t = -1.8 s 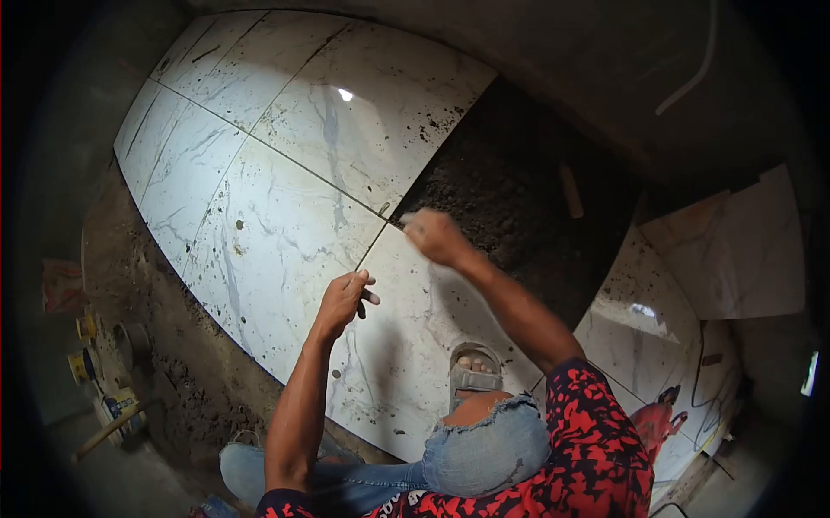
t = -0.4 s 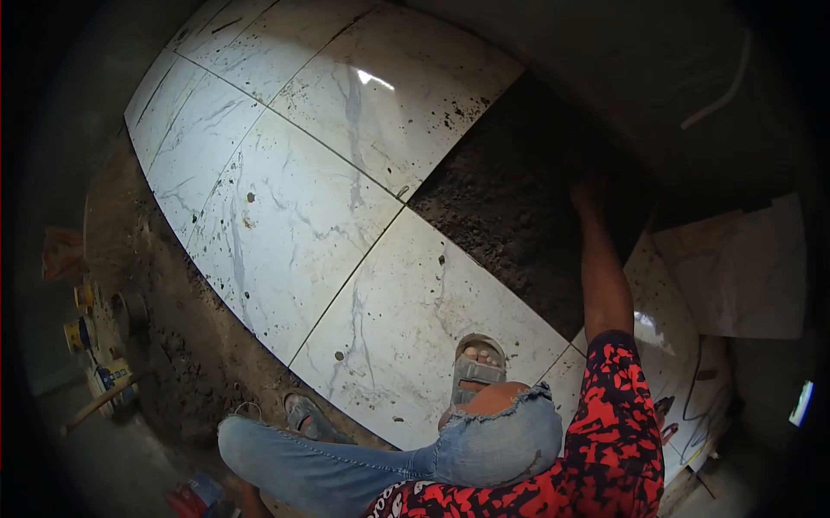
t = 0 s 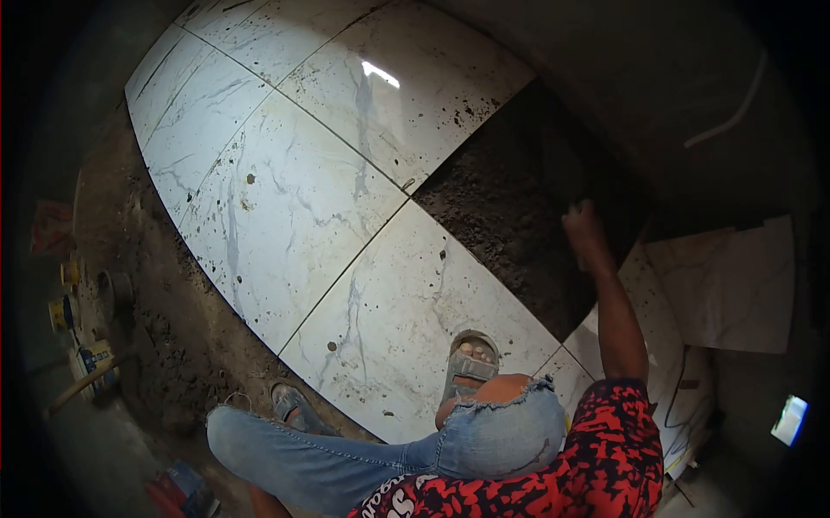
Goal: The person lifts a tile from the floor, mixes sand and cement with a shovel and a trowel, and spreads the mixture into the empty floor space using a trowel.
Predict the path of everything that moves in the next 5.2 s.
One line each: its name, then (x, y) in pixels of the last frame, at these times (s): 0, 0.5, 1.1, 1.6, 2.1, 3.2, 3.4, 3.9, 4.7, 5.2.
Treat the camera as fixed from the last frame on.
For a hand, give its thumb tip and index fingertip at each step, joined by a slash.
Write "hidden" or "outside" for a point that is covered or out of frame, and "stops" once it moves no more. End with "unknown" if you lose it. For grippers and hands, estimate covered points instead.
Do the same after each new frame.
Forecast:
pointed trowel with wooden handle: (571, 194) (517, 286) (473, 241) (471, 232) (519, 174) (446, 175) (462, 182) (462, 177) (552, 136) (511, 243)
left hand: (241, 430)/(240, 430) (290, 273)/(286, 244) (398, 239)/(395, 195) (400, 232)/(401, 184) (399, 234)/(398, 186) unknown
right hand: (565, 216)/(574, 207) (528, 318)/(532, 300) (480, 276)/(482, 262) (481, 265)/(484, 256) (533, 208)/(532, 200) (491, 197)/(489, 200) (510, 196)/(509, 198) (506, 200)/(500, 194) (561, 167)/(564, 156) (517, 273)/(519, 272)

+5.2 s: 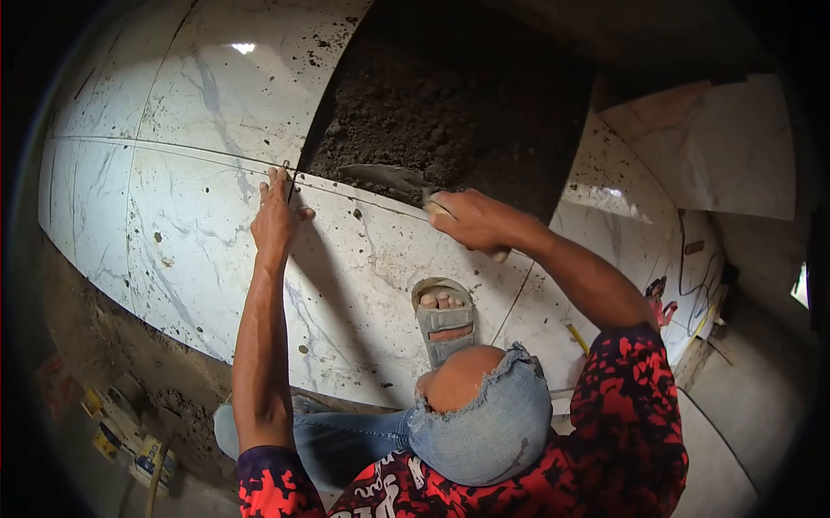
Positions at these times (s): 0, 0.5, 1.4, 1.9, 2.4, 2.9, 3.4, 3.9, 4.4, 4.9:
pointed trowel with wooden handle: (409, 185) (494, 232) (542, 251) (568, 266) (612, 164) (567, 259) (562, 270) (570, 273) (595, 112) (588, 156)
right hand: (438, 212)/(445, 205) (520, 267)/(524, 262) (570, 288)/(574, 281) (582, 301)/(589, 289) (643, 195)/(639, 170) (602, 288)/(598, 265) (591, 302)/(589, 283) (608, 297)/(602, 276) (605, 137)/(610, 128) (608, 190)/(606, 166)

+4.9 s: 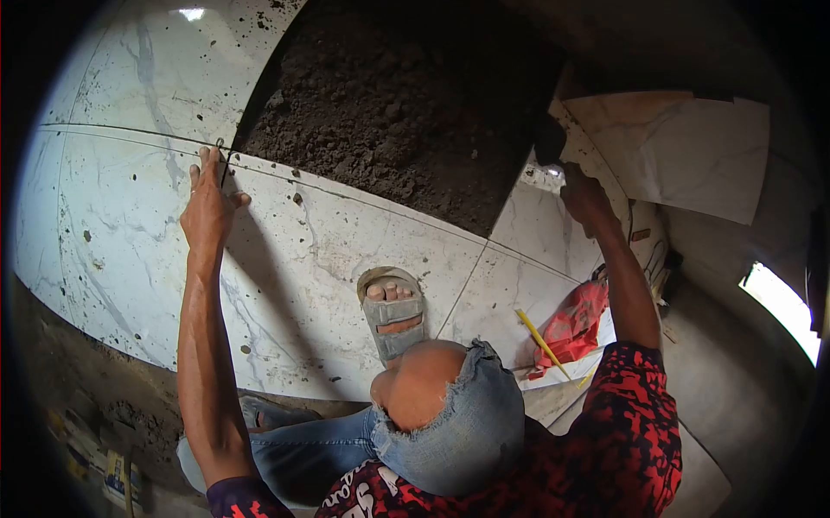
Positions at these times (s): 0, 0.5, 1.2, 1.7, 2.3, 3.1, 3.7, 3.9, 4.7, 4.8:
pointed trowel with wooden handle: (551, 145) (551, 83) (510, 97) (424, 137) (498, 97) (490, 18) (464, 14) (425, 20) (484, 33) (430, 50)
right hand: (570, 181)/(569, 157) (537, 101)/(548, 86) (491, 117)/(506, 106) (460, 157)/(468, 147) (500, 99)/(490, 115) (488, 20)/(490, 13) (473, 13)/(471, 29) (442, 25)/(443, 37) (499, 37)/(494, 46) (450, 57)/(447, 65)

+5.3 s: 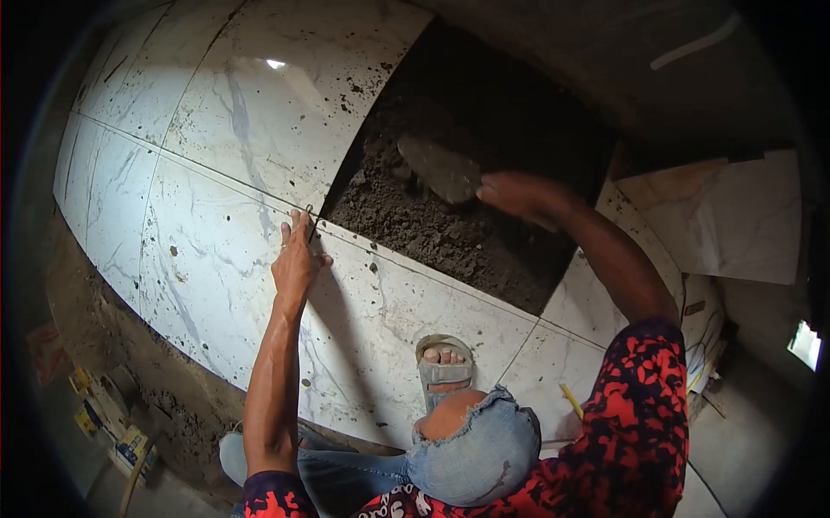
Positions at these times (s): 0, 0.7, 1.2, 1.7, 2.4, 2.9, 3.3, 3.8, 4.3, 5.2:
pointed trowel with wooden handle: (456, 179) (486, 168) (463, 179) (462, 215) (505, 244) (437, 192) (505, 174) (497, 224) (447, 185) (399, 203)
right hand: (479, 185)/(487, 185) (504, 190)/(514, 185) (486, 202)/(496, 196) (491, 230)/(501, 222) (524, 256)/(530, 252) (468, 209)/(476, 210) (524, 191)/(530, 191) (522, 237)/(527, 233) (475, 187)/(483, 189) (433, 213)/(441, 218)

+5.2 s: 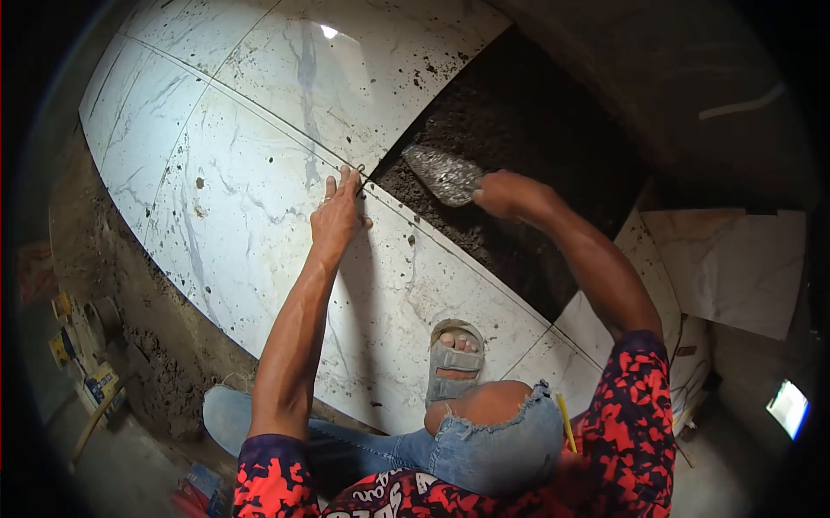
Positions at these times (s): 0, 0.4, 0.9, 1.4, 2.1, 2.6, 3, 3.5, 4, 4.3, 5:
pointed trowel with wooden handle: (458, 181) (519, 189) (517, 192) (519, 198) (530, 212) (515, 218) (537, 178) (522, 230) (523, 225) (542, 180) (550, 194)
right hand: (490, 197)/(492, 205) (549, 217)/(551, 228) (556, 207)/(555, 210) (552, 204)/(552, 210) (557, 234)/(562, 238) (535, 241)/(542, 242) (554, 195)/(560, 195) (541, 238)/(548, 252) (548, 237)/(552, 239) (525, 197)/(528, 186) (484, 199)/(481, 188)

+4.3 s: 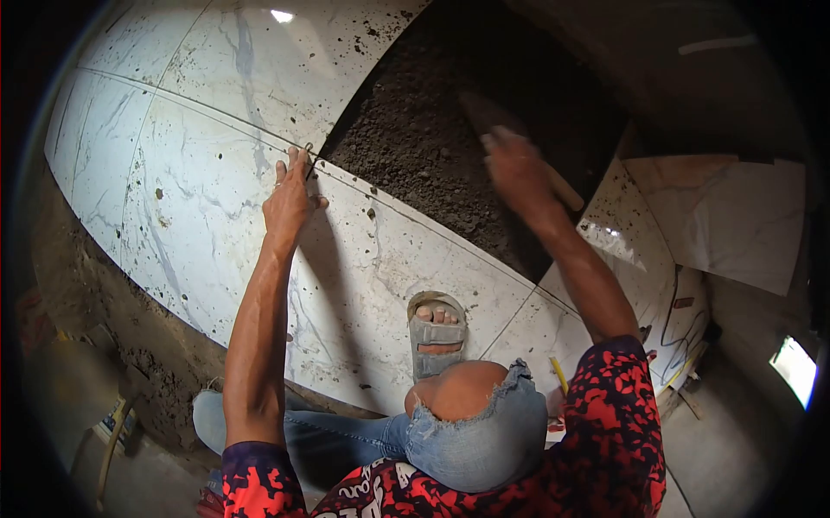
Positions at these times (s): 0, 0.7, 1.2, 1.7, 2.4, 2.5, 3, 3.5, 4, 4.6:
pointed trowel with wooden handle: (506, 132) (517, 147) stops
right hand: (486, 152)/(489, 140) (445, 160)/(440, 148) (536, 221)/(535, 216) (524, 356)/(525, 358) (513, 215)/(513, 205) (535, 204)/(538, 195) (559, 185)/(562, 175) (537, 197)/(538, 184) (590, 170)/(592, 164) (565, 179)/(566, 171)

